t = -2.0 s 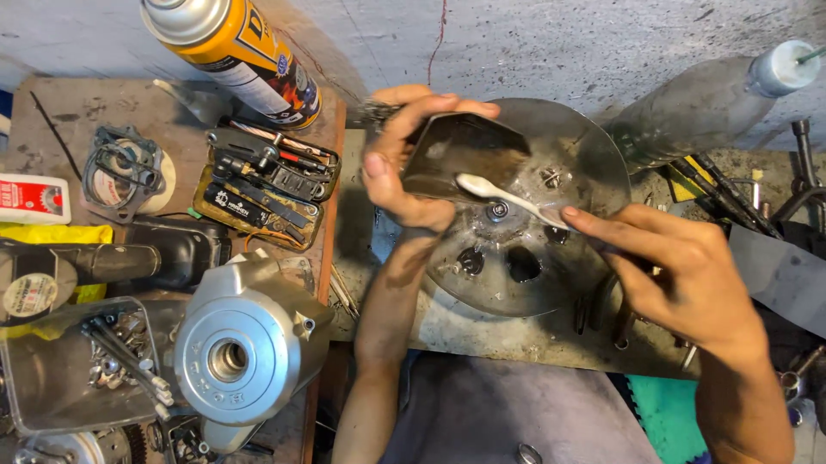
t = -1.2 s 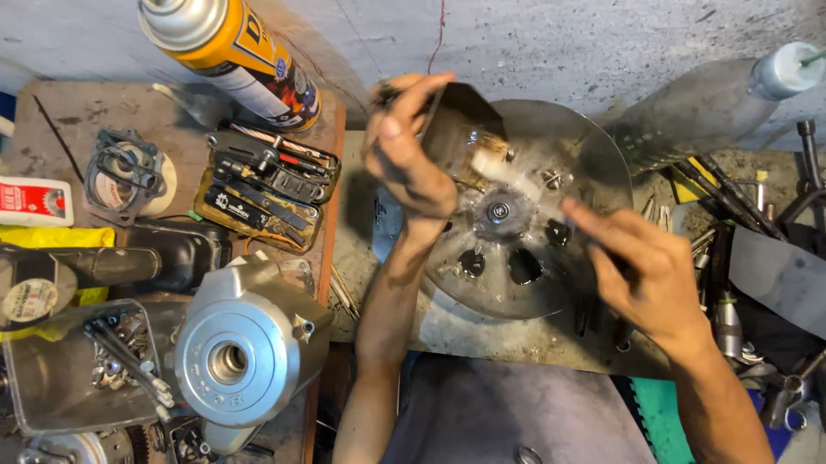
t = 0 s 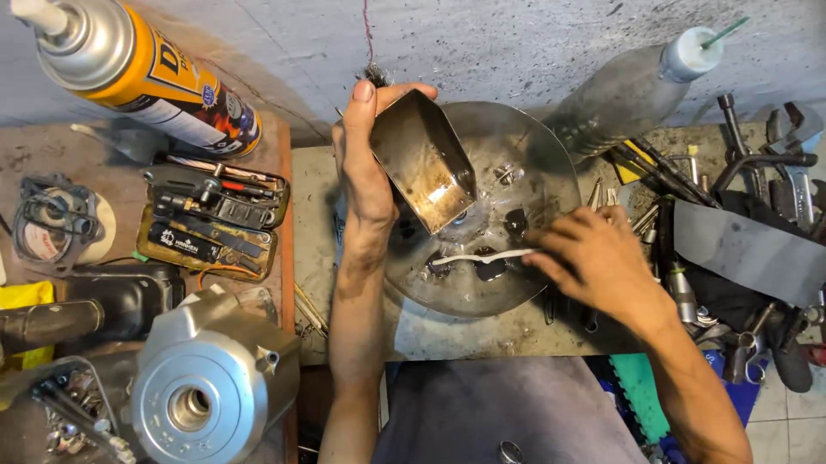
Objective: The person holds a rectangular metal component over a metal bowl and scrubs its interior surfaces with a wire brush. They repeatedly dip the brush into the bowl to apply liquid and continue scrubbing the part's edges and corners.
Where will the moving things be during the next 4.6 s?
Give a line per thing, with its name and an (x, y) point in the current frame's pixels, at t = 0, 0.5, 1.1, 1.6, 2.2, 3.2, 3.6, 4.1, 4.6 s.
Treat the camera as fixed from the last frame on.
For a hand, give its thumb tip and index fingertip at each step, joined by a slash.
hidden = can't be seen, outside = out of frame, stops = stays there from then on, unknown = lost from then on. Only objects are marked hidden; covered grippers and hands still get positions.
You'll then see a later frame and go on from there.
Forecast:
rectangular metal cover with mounting tab: (423, 160) (429, 164) (426, 173) (411, 170) (415, 163) (416, 167) (394, 171) (436, 191) (455, 213)
white toothbrush: (488, 256) (467, 236) (467, 236) (519, 240) (536, 193) (495, 190) (512, 233) (490, 264) (490, 264)
wire brush with dark metal handle: (373, 77) (379, 83) (395, 125) (358, 86) (344, 81) (357, 95) (347, 126) (420, 90) (505, 138)
left hand: (356, 88)/(428, 94) (361, 93)/(432, 100) (431, 177)/(448, 133) (343, 102)/(416, 104) (384, 137)/(414, 94) (384, 141)/(423, 103) (371, 189)/(419, 137) (384, 104)/(469, 125) (468, 157)/(505, 155)
right hand: (532, 262)/(533, 238) (583, 152)/(635, 86) (522, 213)/(483, 192) (586, 267)/(546, 222) (611, 217)/(595, 189) (548, 245)/(524, 211) (575, 249)/(562, 224) (529, 222)/(517, 183) (525, 153)/(514, 143)

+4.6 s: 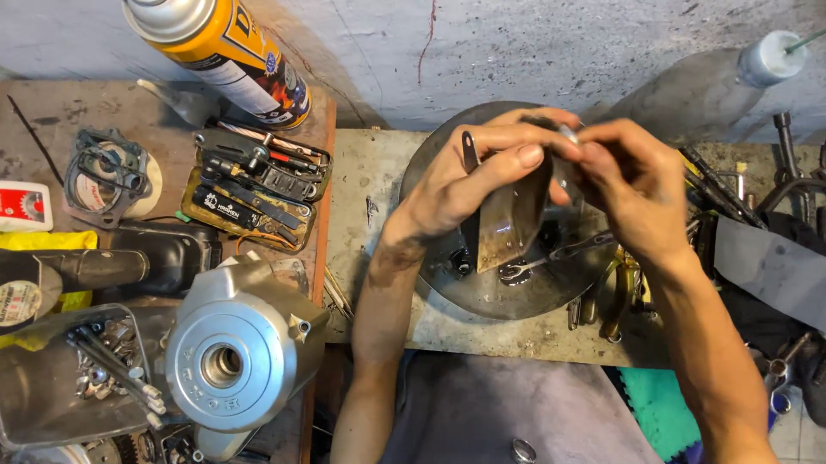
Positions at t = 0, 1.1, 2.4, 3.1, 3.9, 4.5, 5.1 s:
rectangular metal cover with mounting tab: (512, 206) (480, 160) (543, 113) (480, 116) (502, 115) (518, 127) (516, 178)
wire brush with dark metal handle: (568, 137) (514, 176) (584, 124) (514, 157) (533, 142) (551, 191) (561, 193)
left hand: (538, 150)/(573, 153) (453, 120)/(496, 111) (482, 138)/(512, 50) (411, 107)/(483, 66) (446, 75)/(522, 72) (472, 87)/(494, 95) (473, 135)/(506, 129)
right hand: (581, 155)/(570, 144) (515, 188)/(533, 195) (548, 138)/(548, 180) (514, 168)/(524, 163) (534, 153)/(555, 140) (540, 178)/(558, 187) (539, 191)/(581, 201)

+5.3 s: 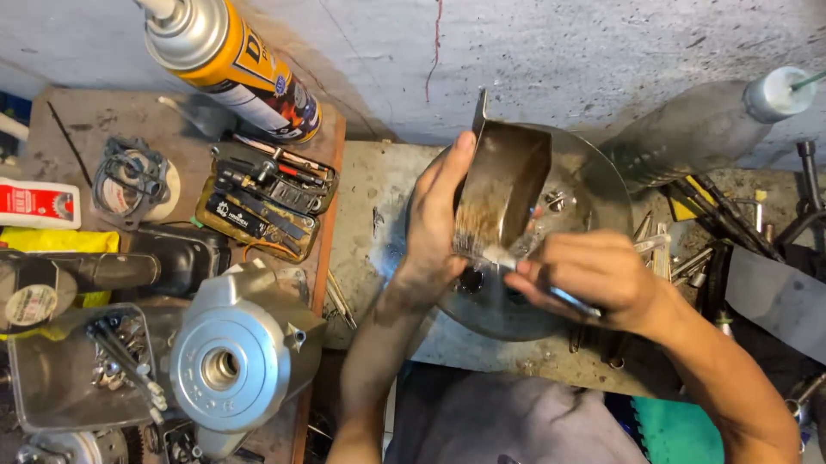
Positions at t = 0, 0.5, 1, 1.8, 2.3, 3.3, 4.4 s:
rectangular metal cover with mounting tab: (502, 187) (519, 207) (512, 147) (528, 164) (533, 162) (524, 151) (526, 161)
wire brush with dark metal handle: (529, 275) (567, 216) (538, 230) (596, 175) (561, 219) (546, 225) (589, 165)
left hand: (458, 144)/(510, 156) (484, 163)/(523, 171) (469, 101)/(527, 112) (511, 120)/(541, 109) (511, 125)/(541, 116) (491, 112)/(522, 94) (500, 119)/(530, 101)
right hand: (513, 279)/(552, 284) (555, 207)/(580, 215) (523, 230)/(559, 241) (587, 168)/(610, 202) (543, 201)/(575, 223) (520, 222)/(554, 225) (561, 171)/(589, 195)

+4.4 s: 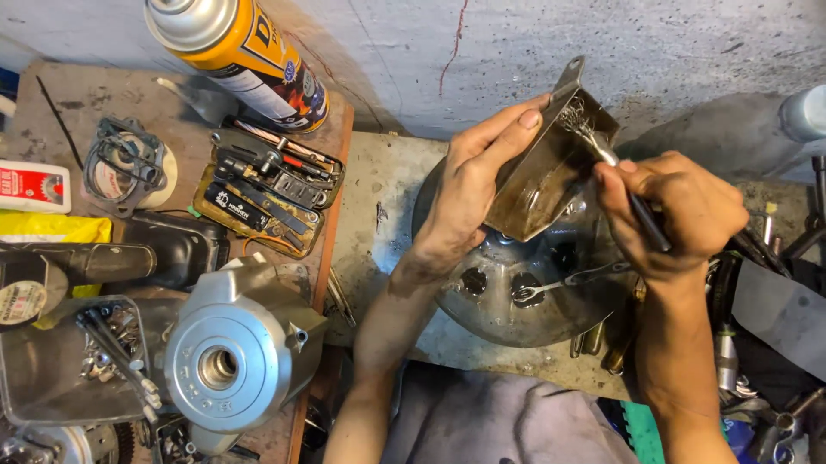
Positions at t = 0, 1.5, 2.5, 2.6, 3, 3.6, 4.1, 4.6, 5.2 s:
wire brush with dark metal handle: (617, 173) (602, 196) (613, 179) (603, 190) (562, 226) (617, 171) (571, 238) (606, 189) (619, 167)
right hand: (587, 177)/(614, 204) (583, 193)/(607, 206) (582, 185)/(610, 197) (583, 187)/(609, 199) (557, 207)/(583, 221) (601, 167)/(622, 193) (556, 226)/(588, 231) (577, 177)/(604, 193) (584, 176)/(596, 186)

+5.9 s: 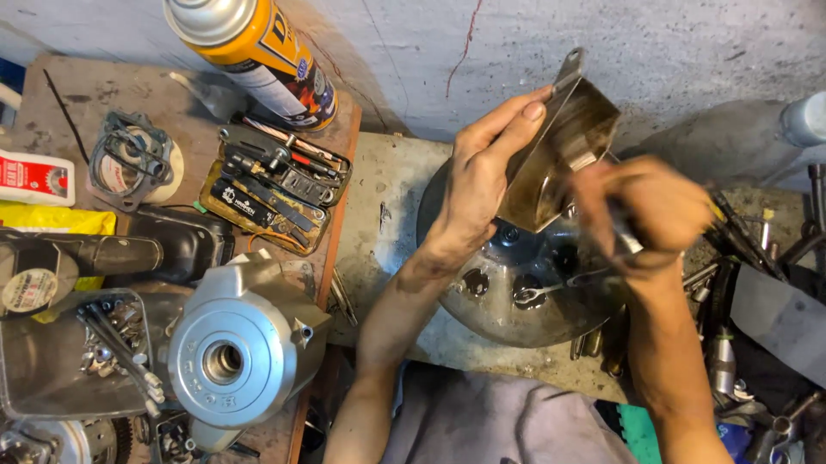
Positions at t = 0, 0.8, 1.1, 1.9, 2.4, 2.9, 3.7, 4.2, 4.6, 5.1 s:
rectangular metal cover with mounting tab: (558, 155) (535, 141) (537, 141) (556, 152) (546, 146) (558, 152) (542, 150) (531, 135) (551, 148) (526, 134)
wire brush with dark metal handle: (600, 189) (572, 229) (565, 234) (612, 165) (583, 234) (614, 174) (583, 217) (564, 230) (587, 193) (569, 239)
left hand: (535, 110)/(554, 92) (502, 98)/(529, 78) (505, 101)/(530, 80) (530, 110)/(551, 95) (516, 104)/(538, 80) (532, 108)/(556, 87) (512, 106)/(533, 82) (495, 95)/(518, 68) (517, 110)/(532, 83) (486, 103)/(498, 69)
right hand: (587, 170)/(606, 184) (552, 213)/(582, 225) (551, 224)/(584, 233) (598, 162)/(612, 184) (564, 227)/(597, 229) (592, 169)/(612, 186) (555, 199)/(581, 211) (546, 217)/(576, 228) (555, 193)/(574, 201) (553, 218)/(577, 224)

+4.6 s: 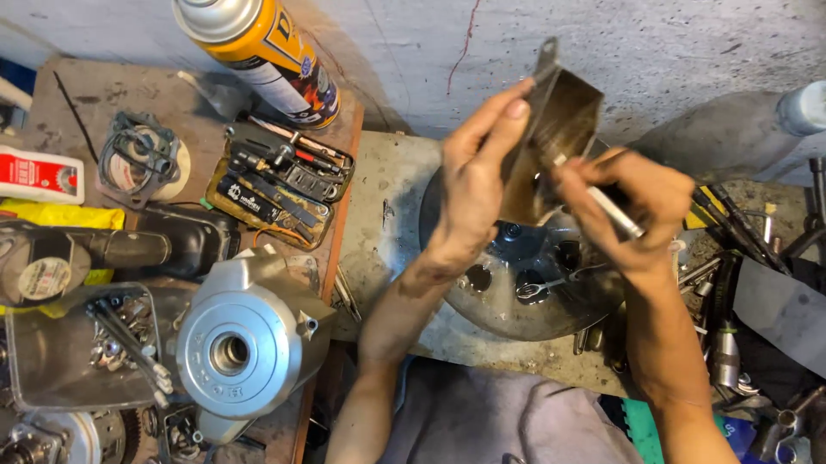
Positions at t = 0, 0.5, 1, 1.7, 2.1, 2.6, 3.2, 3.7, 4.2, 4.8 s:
rectangular metal cover with mounting tab: (551, 144) (527, 131) (562, 142) (558, 149) (560, 144) (561, 152) (546, 152) (532, 140) (550, 138) (546, 139)
wire brush with dark metal handle: (587, 188) (570, 234) (595, 187) (592, 208) (577, 225) (623, 166) (617, 174) (555, 234) (585, 204) (598, 184)
left hand: (517, 107)/(532, 81) (487, 101)/(498, 67) (525, 108)/(539, 81) (519, 116)/(534, 89) (524, 108)/(548, 88) (538, 113)/(558, 93) (523, 113)/(541, 87) (499, 100)/(520, 78) (517, 104)/(526, 82) (513, 115)/(519, 90)
right hand: (556, 189)/(575, 196) (554, 214)/(578, 219) (569, 181)/(589, 196) (567, 203)/(590, 211) (572, 196)/(598, 207) (603, 162)/(614, 174) (575, 179)/(590, 184) (544, 221)/(562, 218) (555, 193)/(572, 199) (569, 162)/(587, 181)

